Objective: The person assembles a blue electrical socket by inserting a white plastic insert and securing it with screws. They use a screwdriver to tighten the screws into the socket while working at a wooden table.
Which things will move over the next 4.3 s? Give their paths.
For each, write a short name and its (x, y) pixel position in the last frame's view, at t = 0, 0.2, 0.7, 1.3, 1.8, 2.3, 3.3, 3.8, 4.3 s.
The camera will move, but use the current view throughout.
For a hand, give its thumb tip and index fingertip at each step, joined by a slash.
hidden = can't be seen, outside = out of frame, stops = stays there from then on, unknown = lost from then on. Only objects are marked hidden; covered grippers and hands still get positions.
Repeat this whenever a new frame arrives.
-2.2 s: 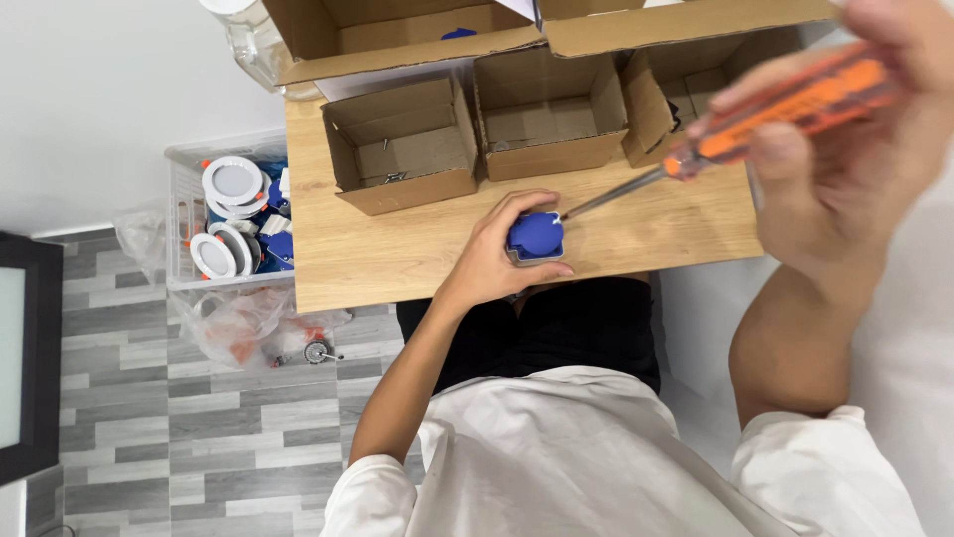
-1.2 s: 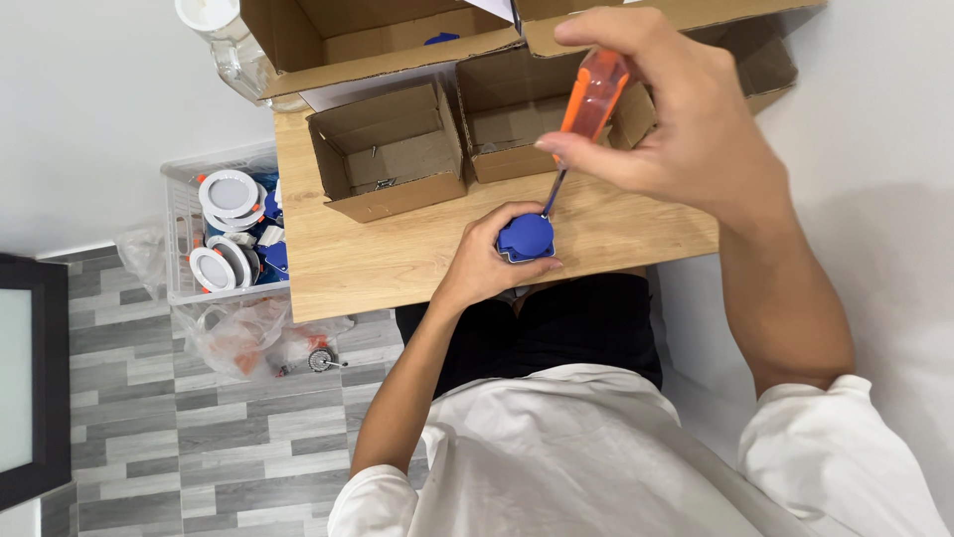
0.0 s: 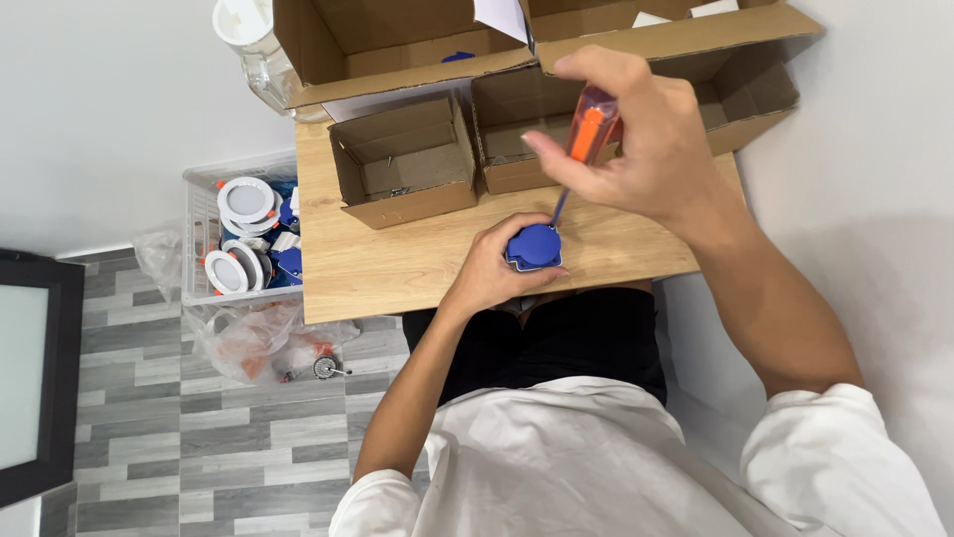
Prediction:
right hand: (530, 146)/(570, 78) (526, 167)/(558, 87) (559, 172)/(574, 77) (583, 167)/(562, 76) (524, 153)/(569, 82) (587, 182)/(581, 103) (570, 183)/(572, 105) (534, 160)/(555, 104) (554, 177)/(560, 111)

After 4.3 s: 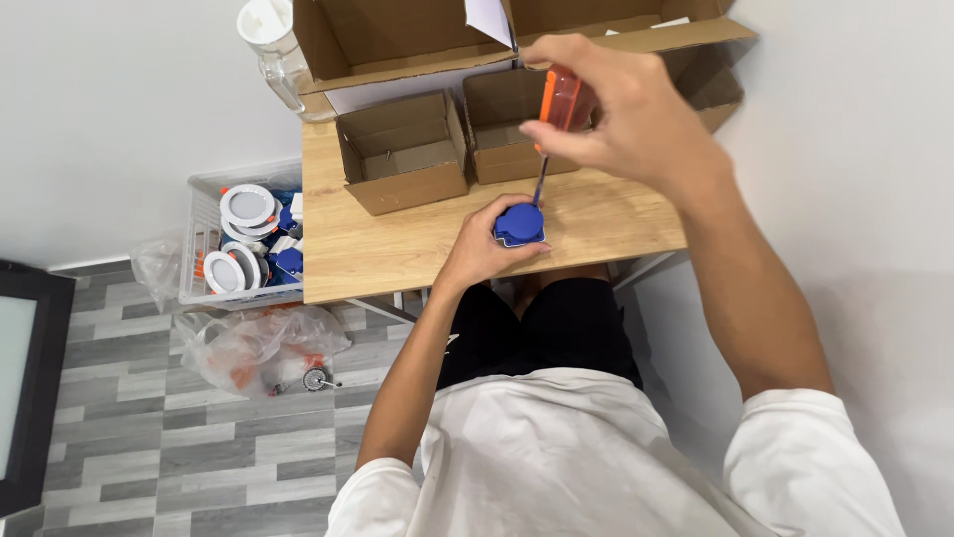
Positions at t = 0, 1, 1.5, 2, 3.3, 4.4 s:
orange-handled screwdriver: (556, 119) (560, 128) (569, 121) (567, 109) (628, 228) (646, 140)
left hand: (553, 258)/(540, 213) (553, 257)/(539, 213) (556, 257)/(540, 211) (554, 253)/(538, 210) (552, 237)/(527, 203) (550, 234)/(521, 202)
right hand: (530, 135)/(532, 73) (538, 148)/(549, 70) (570, 140)/(563, 71) (538, 137)/(557, 74) (658, 231)/(640, 236) (660, 123)/(655, 138)

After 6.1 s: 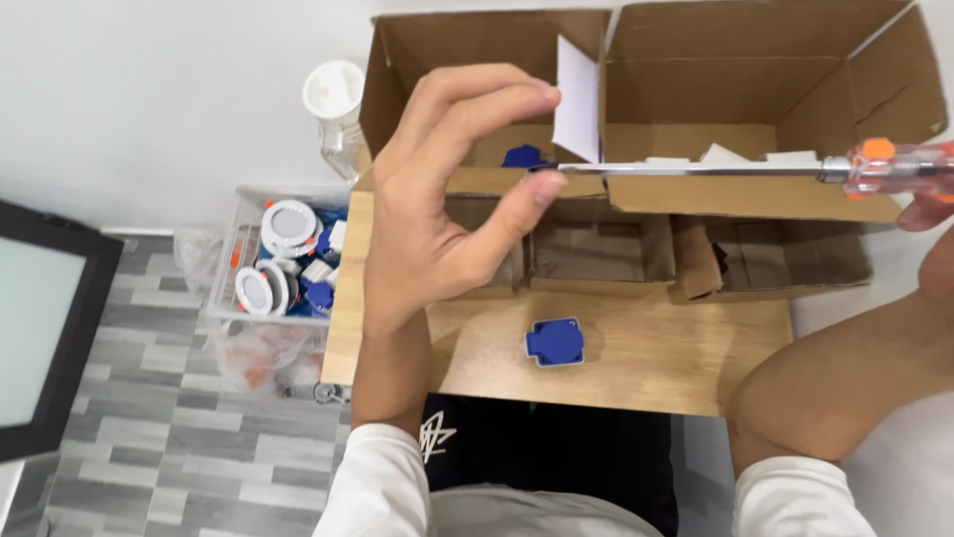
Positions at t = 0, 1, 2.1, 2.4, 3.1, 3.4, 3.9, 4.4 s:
orange-handled screwdriver: (805, 169) (814, 170) (792, 168) (792, 209) (766, 325) (758, 314) (754, 290) (722, 280)
blue electrical socket: (555, 342) (555, 342) (555, 342) (555, 342) (555, 342) (567, 344) (598, 337) (586, 340)
small silver screw: hidden hidden (489, 158) (483, 184) (647, 329) (635, 305) (652, 286) (642, 280)
left hand: (562, 179)/(551, 106) (513, 172)/(507, 164) (494, 178)/(480, 165) (488, 198)/(472, 192) (546, 368)/(588, 309) (540, 356)/(602, 341) (622, 382)/(630, 319) (600, 393)/(616, 318)
right hand: (915, 231)/(865, 193) outside outside outside/(939, 163) (759, 378)/(781, 291) (756, 363)/(780, 294) (746, 338)/(762, 263) (716, 320)/(711, 254)

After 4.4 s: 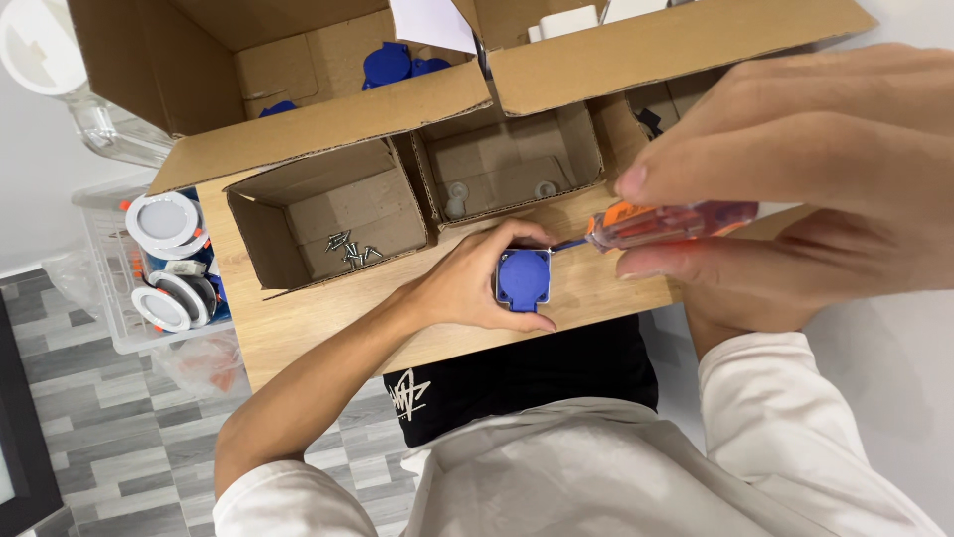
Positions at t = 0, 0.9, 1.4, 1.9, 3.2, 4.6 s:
orange-handled screwdriver: (648, 227) (601, 238) (566, 186) (611, 203) (629, 226) (653, 218)
right hand: (651, 279)/(628, 193) (627, 262)/(555, 220) (512, 215)/(555, 168) (644, 224)/(547, 163) (574, 303)/(642, 220) (695, 262)/(605, 278)

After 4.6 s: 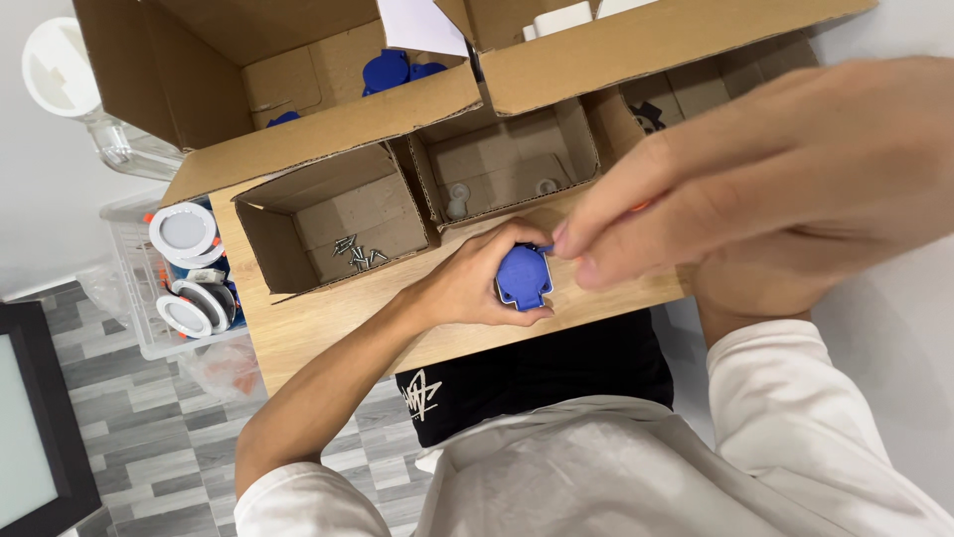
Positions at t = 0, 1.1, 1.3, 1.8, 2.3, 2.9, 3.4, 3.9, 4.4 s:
orange-handled screwdriver: (634, 210) (609, 252) (579, 254) (620, 240) (585, 229) (594, 241) (586, 248) (598, 222) (583, 240)
right hand: (679, 254)/(587, 273) (592, 276)/(576, 254) (526, 280)/(608, 232) (680, 242)/(600, 307) (562, 316)/(559, 204) (585, 275)/(609, 234) (677, 277)/(601, 295) (533, 274)/(627, 204) (669, 260)/(606, 272)

